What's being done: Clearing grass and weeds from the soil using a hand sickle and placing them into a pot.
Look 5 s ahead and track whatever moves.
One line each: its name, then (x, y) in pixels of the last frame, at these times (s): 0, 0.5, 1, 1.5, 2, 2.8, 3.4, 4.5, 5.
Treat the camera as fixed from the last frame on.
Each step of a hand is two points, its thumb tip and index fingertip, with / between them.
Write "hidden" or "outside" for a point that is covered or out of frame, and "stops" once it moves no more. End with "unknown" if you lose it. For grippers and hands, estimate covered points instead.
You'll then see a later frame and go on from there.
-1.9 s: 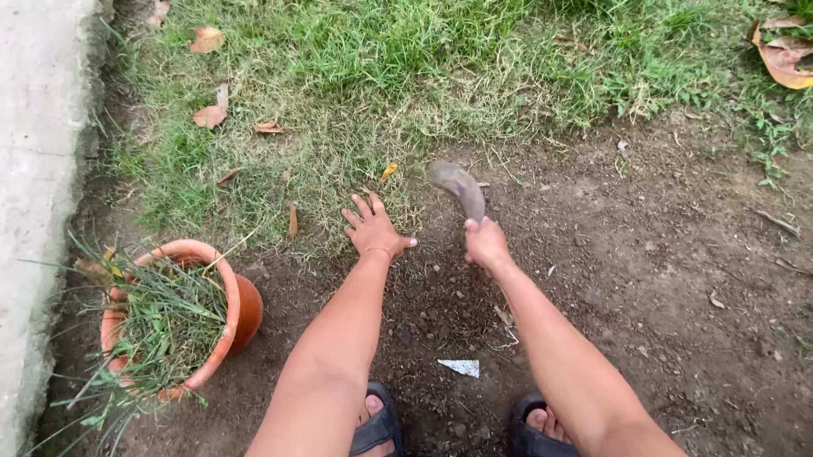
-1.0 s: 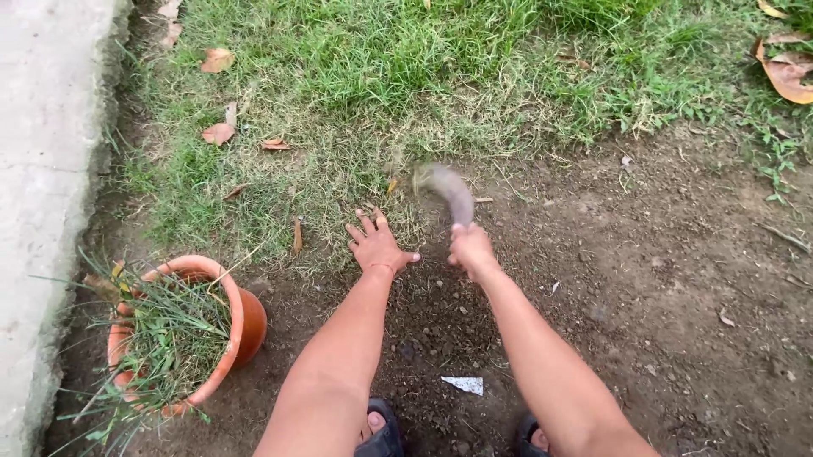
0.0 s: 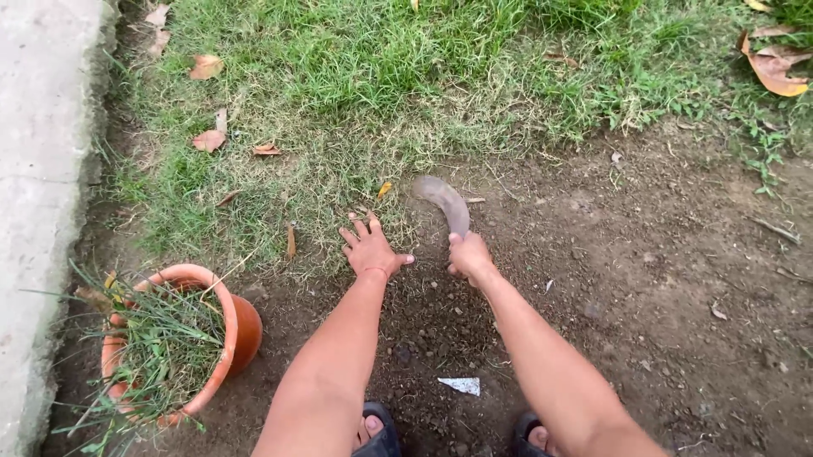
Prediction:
curved metal hand sickle: (453, 207) (473, 205) (514, 185) (466, 202) (463, 204) (476, 193) (461, 198) (492, 173) (585, 140)
right hand: (458, 238)/(455, 248) (485, 222)/(481, 221) (483, 216)/(479, 226) (460, 230)/(458, 244) (460, 230)/(456, 242) (472, 215)/(470, 225) (458, 227)/(457, 235) (472, 221)/(476, 220) (549, 173)/(543, 174)

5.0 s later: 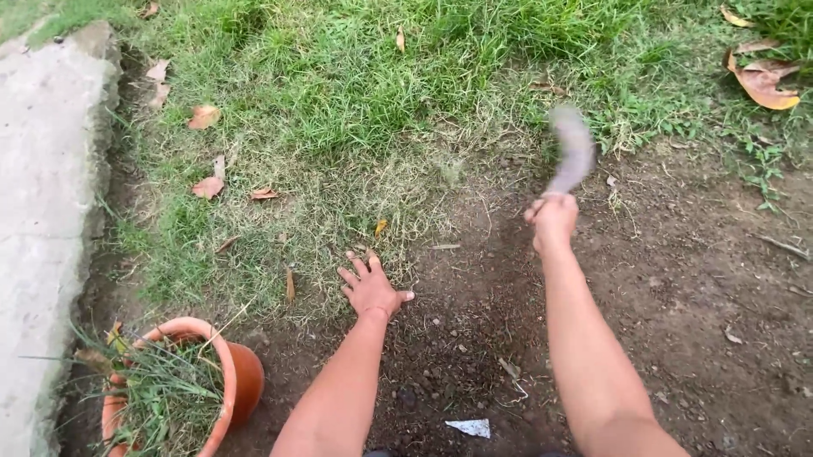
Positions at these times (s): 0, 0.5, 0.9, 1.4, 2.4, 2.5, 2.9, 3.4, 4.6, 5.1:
curved metal hand sickle: (574, 160) (438, 202) (436, 201) (438, 213) (440, 209) (442, 205) (450, 217) (481, 199) (476, 216) (448, 222)
right hand: (542, 194)/(536, 196) (457, 231)/(458, 231) (437, 242)/(444, 241) (443, 240)/(448, 254) (442, 241)/(437, 247) (450, 238)/(447, 235) (458, 241)/(466, 213) (478, 236)/(488, 203) (473, 250)/(502, 219) (492, 245)/(495, 219)

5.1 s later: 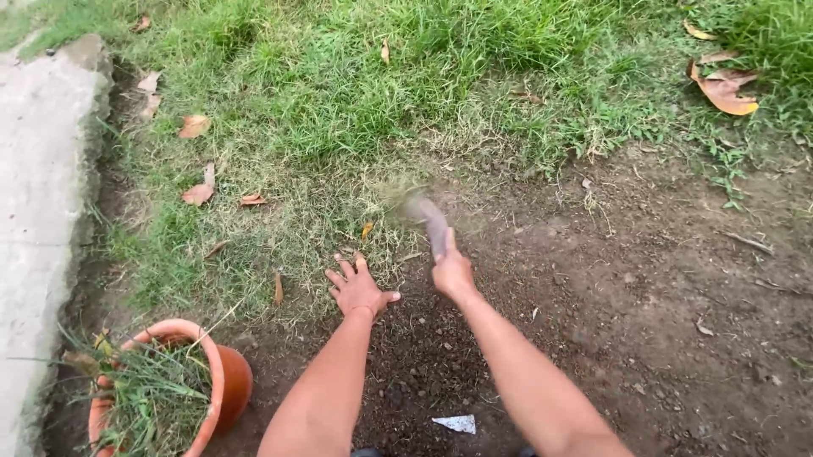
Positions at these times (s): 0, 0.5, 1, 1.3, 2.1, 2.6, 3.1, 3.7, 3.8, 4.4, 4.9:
curved metal hand sickle: (434, 225) (455, 214) (534, 177) (444, 197) (450, 196) (478, 176) (489, 175) (438, 222) (442, 217) (512, 196) (463, 214)
right hand: (477, 247)/(480, 222) (460, 243)/(467, 215) (505, 216)/(534, 190) (459, 224)/(464, 194) (453, 222)/(468, 194) (463, 215)/(484, 188) (461, 215)/(477, 189) (446, 256)/(458, 226) (450, 251)/(461, 219) (497, 236)/(525, 212) (472, 246)/(480, 216)

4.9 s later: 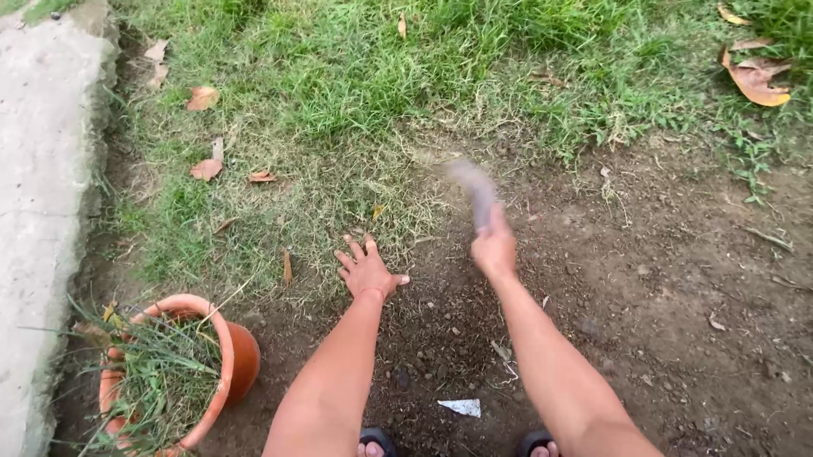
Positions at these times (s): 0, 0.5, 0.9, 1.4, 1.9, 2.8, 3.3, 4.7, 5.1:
curved metal hand sickle: (480, 196) (474, 196) (502, 176) (484, 183) (476, 196) (515, 169) (518, 170) (461, 188) (450, 188)
right hand: (487, 228)/(498, 198) (482, 233)/(495, 201) (501, 211)/(519, 179) (493, 217)/(502, 186) (486, 231)/(494, 200) (518, 207)/(532, 176) (515, 211)/(535, 181) (469, 217)/(476, 202) (456, 212)/(463, 191)

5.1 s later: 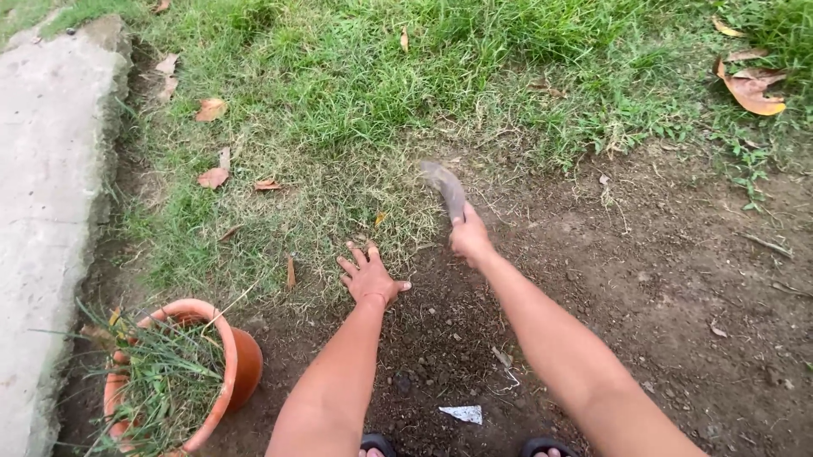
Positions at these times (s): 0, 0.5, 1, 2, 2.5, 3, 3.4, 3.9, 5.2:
curved metal hand sickle: (452, 196) (452, 190) (409, 212) (566, 191) (510, 209) (600, 207) (562, 188) (500, 207) (529, 208)
left hand: (411, 287)/(368, 241) (408, 287)/(364, 241) (411, 285)/(349, 235) (411, 288)/(358, 240) (414, 288)/(361, 239) (413, 290)/(362, 243) stops
right hand: (459, 218)/(466, 198) (462, 215)/(475, 183) (427, 241)/(419, 200) (531, 228)/(545, 218) (518, 238)/(530, 221) (545, 227)/(561, 216) (531, 221)/(539, 206) (525, 229)/(534, 220) (518, 242)/(519, 231)

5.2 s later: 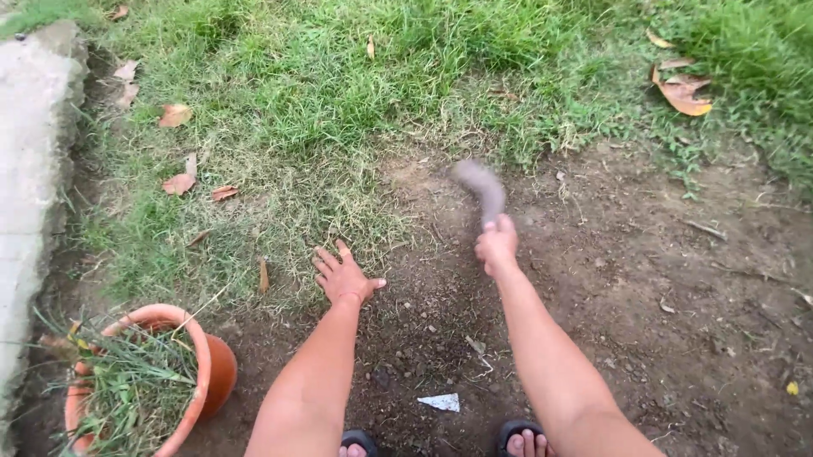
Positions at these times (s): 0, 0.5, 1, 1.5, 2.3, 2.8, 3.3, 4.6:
curved metal hand sickle: (489, 196) (478, 212) (426, 195) (390, 220) (467, 156) (443, 160) (439, 167) (354, 225)
left hand: (382, 284)/(332, 241) (381, 285)/(330, 242) (360, 270)/(305, 252) (368, 229)/(310, 224) (357, 254)/(304, 247) (357, 256)/(302, 249) (357, 253)/(303, 246) (354, 255)/(319, 235)
right hand: (481, 228)/(481, 218) (459, 240)/(459, 238) (442, 221)/(446, 216) (401, 239)/(401, 238) (448, 192)/(445, 195) (453, 185)/(452, 188) (449, 193)/(448, 197) (400, 239)/(400, 235)

